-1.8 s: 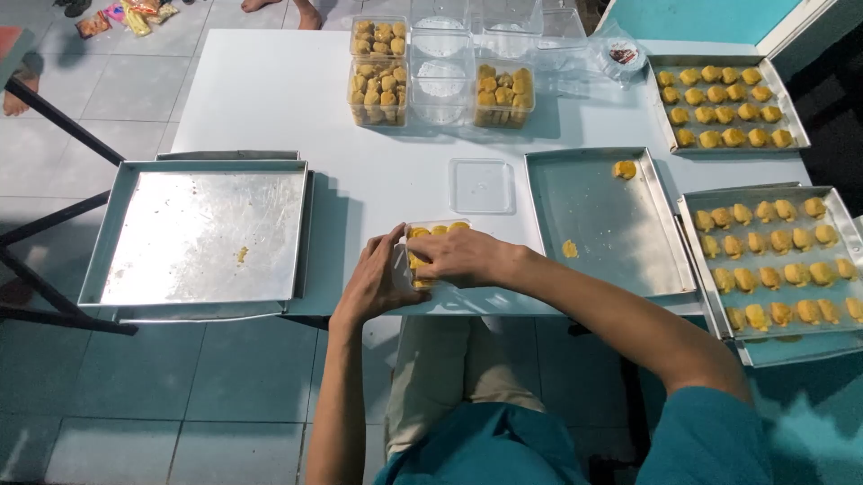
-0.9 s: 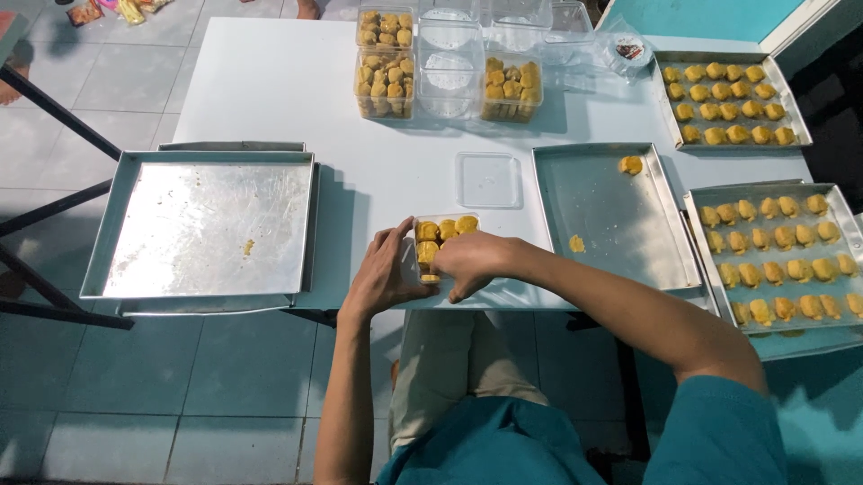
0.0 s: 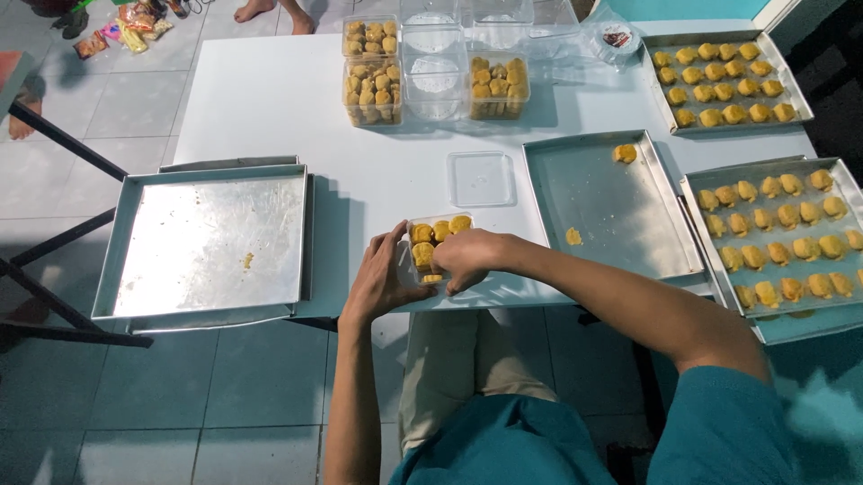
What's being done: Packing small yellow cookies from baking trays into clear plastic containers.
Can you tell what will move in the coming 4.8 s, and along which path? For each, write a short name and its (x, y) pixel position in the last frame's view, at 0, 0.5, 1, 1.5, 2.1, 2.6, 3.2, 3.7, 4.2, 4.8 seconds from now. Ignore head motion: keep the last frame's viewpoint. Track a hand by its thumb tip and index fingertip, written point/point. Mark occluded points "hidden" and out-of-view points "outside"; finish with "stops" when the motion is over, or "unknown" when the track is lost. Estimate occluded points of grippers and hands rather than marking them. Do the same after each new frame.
small yellow cookie: (624, 154) (624, 154) (624, 154) (624, 154) (626, 156) (607, 165) (438, 258) (428, 270) stops
right hand: (449, 296)/(447, 277) (448, 296)/(447, 275) (448, 293)/(445, 278) (577, 176)/(584, 181) (632, 155)/(639, 170) (609, 167)/(620, 164) (449, 262)/(445, 251) (437, 272)/(436, 262) (438, 274)/(436, 264) (437, 272)/(435, 269)

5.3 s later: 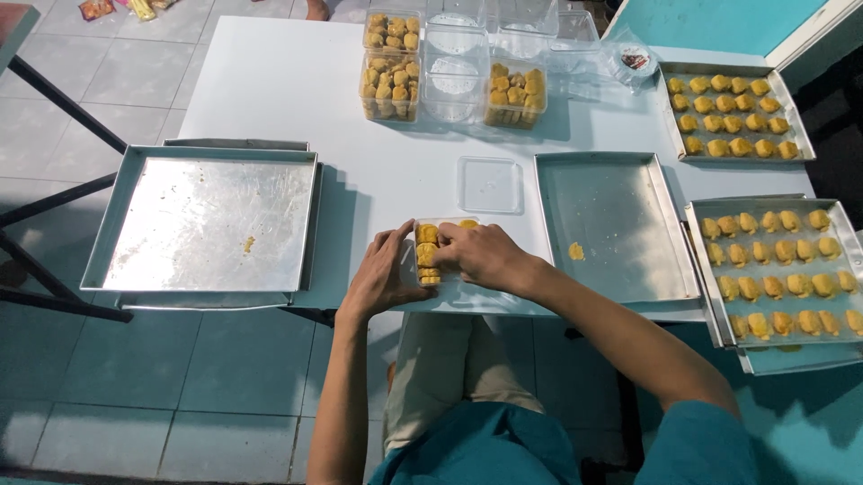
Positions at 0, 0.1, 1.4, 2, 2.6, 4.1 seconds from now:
metal baking tray with a yellow smear: (615, 229) (615, 229) (615, 229) (615, 229) (615, 229) (599, 204)
left hand: (432, 303)/(413, 223) (433, 302)/(413, 223) (435, 304)/(415, 226) (432, 306)/(414, 227) (432, 305)/(413, 228) (471, 413)/(464, 402)
right hand: (453, 259)/(441, 265) (456, 258)/(443, 261) (530, 245)/(534, 243) (600, 257)/(601, 257) (650, 303)/(631, 316) (643, 284)/(636, 298)

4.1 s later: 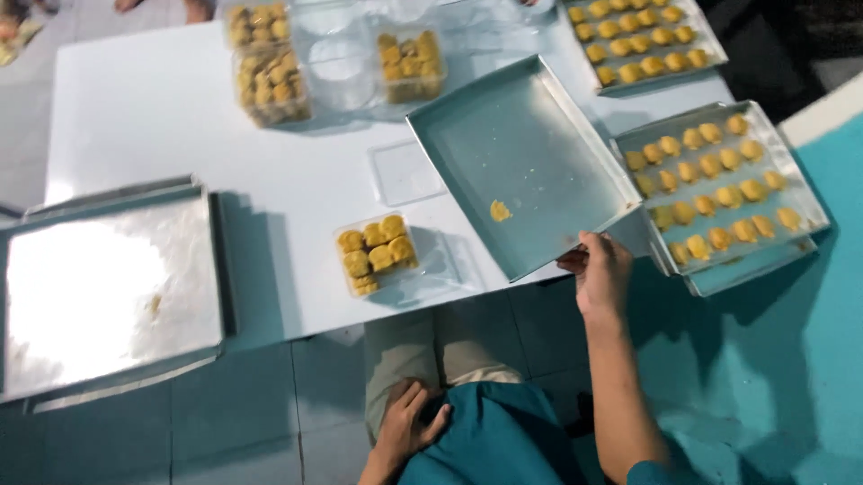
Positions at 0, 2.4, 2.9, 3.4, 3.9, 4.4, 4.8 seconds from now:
metal baking tray with a yellow smear: (523, 164) (95, 297) (97, 297) (97, 293) (109, 296) stops
right hand: (584, 235)/(580, 252) (91, 403)/(128, 385) (110, 416)/(124, 406) (117, 406)/(127, 399) (119, 442)/(116, 444) (368, 278)/(326, 274) (569, 102)/(563, 103)

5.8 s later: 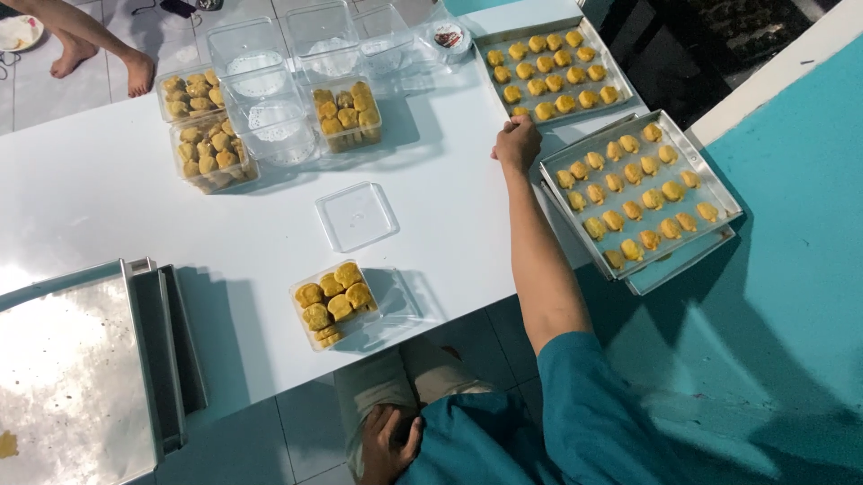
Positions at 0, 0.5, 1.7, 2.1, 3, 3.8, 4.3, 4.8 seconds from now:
metal baking tray of round cookies: (553, 73) (549, 87) (486, 145) (471, 171) (467, 194) (469, 201) stops
small yellow cookie: (495, 58) (495, 58) (495, 58) (495, 58) (495, 58) (495, 58) (441, 254) (433, 257)
left hand: (420, 420)/(405, 421) (417, 421)/(404, 428) (417, 426)/(404, 427) (417, 425)/(402, 435) (296, 348)/(293, 348) (350, 352)/(286, 291) (348, 356)/(285, 294) (347, 360)/(287, 297)
right hand: (510, 122)/(505, 122) (506, 140)/(507, 132) (473, 217)/(477, 217) (483, 253)/(488, 253) (521, 275)/(512, 269) (470, 269)/(468, 265) (437, 265)/(443, 251) (434, 268)/(435, 255)

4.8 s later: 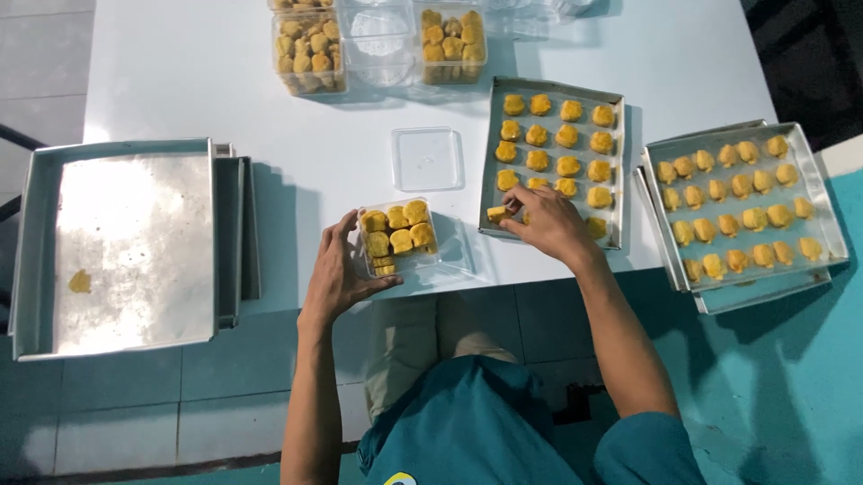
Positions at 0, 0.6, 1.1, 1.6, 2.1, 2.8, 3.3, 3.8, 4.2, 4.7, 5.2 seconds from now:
small yellow cookie: (498, 213) (435, 230) (389, 270) (392, 271) hidden hidden (407, 266) stops
small yellow cookie: (507, 179) (507, 179) (507, 179) (507, 179) (507, 179) (507, 179) (507, 179) (506, 180) (508, 180) (475, 185) (402, 253)
right hand: (504, 223)/(508, 210) (459, 237)/(455, 222) (410, 271)/(407, 255) (410, 265)/(412, 264) (416, 277)/(412, 267) (422, 282)/(414, 270) (430, 233)/(421, 232) (502, 187)/(521, 182) (506, 193)/(519, 178) (484, 195)/(485, 179) (412, 256)/(403, 239)

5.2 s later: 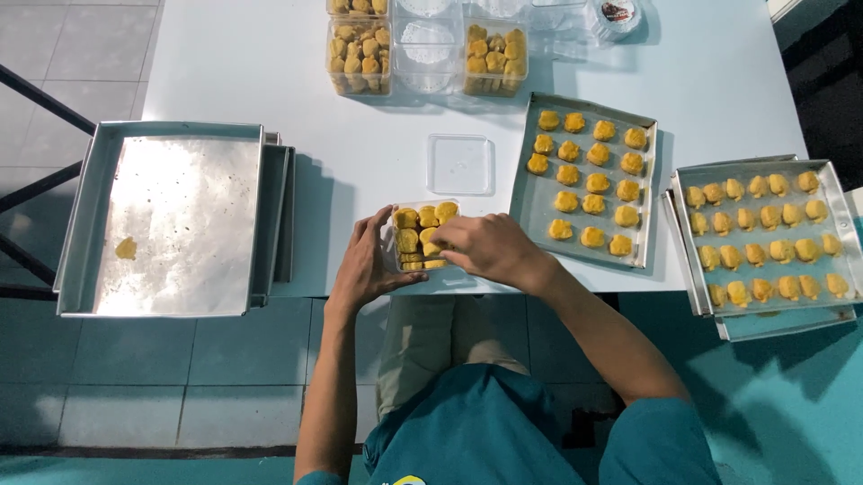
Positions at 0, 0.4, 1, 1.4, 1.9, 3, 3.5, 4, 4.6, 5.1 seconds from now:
small yellow cookie: (560, 229) (560, 229) (560, 229) (560, 229) (560, 229) (560, 229) (560, 229) (561, 229) (538, 221) (414, 258)
right hand: (441, 254)/(434, 237) (439, 258)/(436, 246) (443, 259)/(437, 249) (447, 259)/(436, 248) (450, 262)/(440, 253) (449, 264)/(442, 254) (568, 224)/(572, 229) (550, 227)/(580, 247) (529, 230)/(556, 230) (422, 265)/(414, 245)

